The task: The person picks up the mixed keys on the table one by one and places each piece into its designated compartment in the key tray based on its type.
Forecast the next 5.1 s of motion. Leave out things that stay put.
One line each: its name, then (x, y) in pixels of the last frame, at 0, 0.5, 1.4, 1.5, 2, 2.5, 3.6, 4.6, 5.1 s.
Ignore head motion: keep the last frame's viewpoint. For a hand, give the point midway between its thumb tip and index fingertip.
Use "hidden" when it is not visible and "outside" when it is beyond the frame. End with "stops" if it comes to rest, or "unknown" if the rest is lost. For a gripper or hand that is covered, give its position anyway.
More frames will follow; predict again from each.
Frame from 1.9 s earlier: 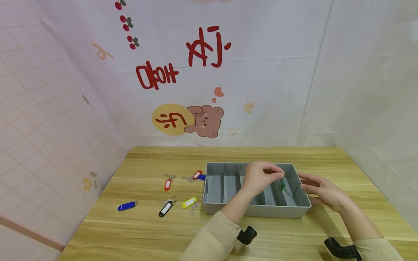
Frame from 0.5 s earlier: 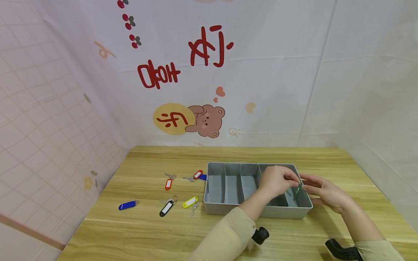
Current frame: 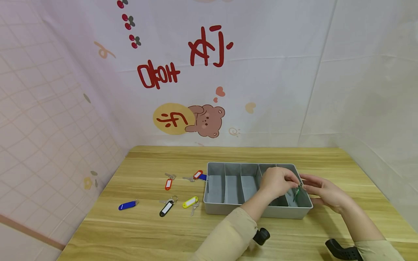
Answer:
key with green tag: (297, 191) (290, 197) stops
left hand: (300, 185) (298, 179) (298, 180) (298, 181) (294, 179) (286, 175) (259, 165) (230, 156) (218, 156)

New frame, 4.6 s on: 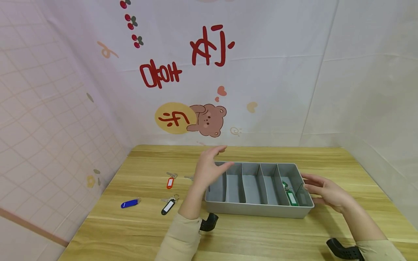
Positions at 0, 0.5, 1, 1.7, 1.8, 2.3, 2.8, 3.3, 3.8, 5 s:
left hand: (232, 155) (219, 155) (209, 156) (203, 165) (202, 166) (200, 169) (198, 172) (197, 174) (198, 176) (197, 178)

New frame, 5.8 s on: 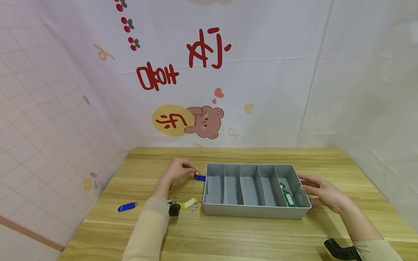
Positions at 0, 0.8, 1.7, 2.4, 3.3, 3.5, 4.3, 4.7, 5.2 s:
key with red tag: (197, 174) (196, 170) (202, 160) (213, 158) (233, 160) (239, 163) (258, 168) (266, 172) (272, 173)
left hand: (195, 171) (196, 165) (201, 154) (212, 151) (234, 154) (240, 157) (260, 162) (268, 164) (275, 165)

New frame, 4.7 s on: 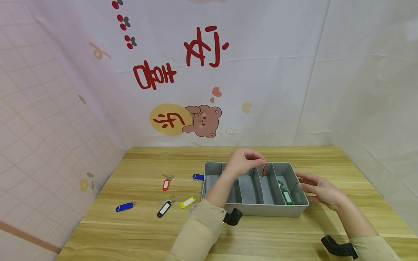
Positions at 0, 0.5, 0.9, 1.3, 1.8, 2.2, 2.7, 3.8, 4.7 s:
key with red tag: (264, 170) (270, 172) (270, 174) (269, 174) (268, 175) (268, 176) (265, 182) stops

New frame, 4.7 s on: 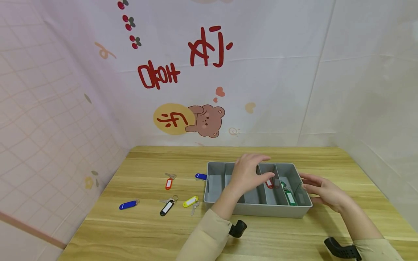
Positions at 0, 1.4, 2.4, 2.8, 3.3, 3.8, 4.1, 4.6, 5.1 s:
left hand: (274, 167) (237, 162) (206, 157) (197, 159) (187, 161) (179, 163) (176, 164) (173, 167) (172, 171)

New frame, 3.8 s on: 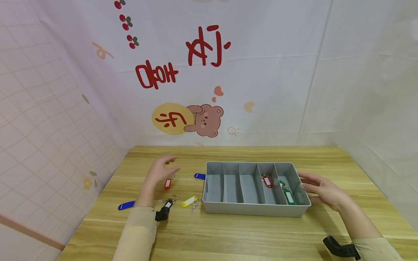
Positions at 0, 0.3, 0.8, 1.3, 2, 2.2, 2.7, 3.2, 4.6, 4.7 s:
key with red tag: (168, 183) (168, 183) (168, 183) (168, 183) (168, 184) (168, 183) (167, 183) (169, 184) (185, 173) (186, 172)
left hand: (178, 163) (175, 164) (172, 167) (170, 171) (170, 176) (170, 176) (170, 179) (170, 179) (184, 167) (185, 166)

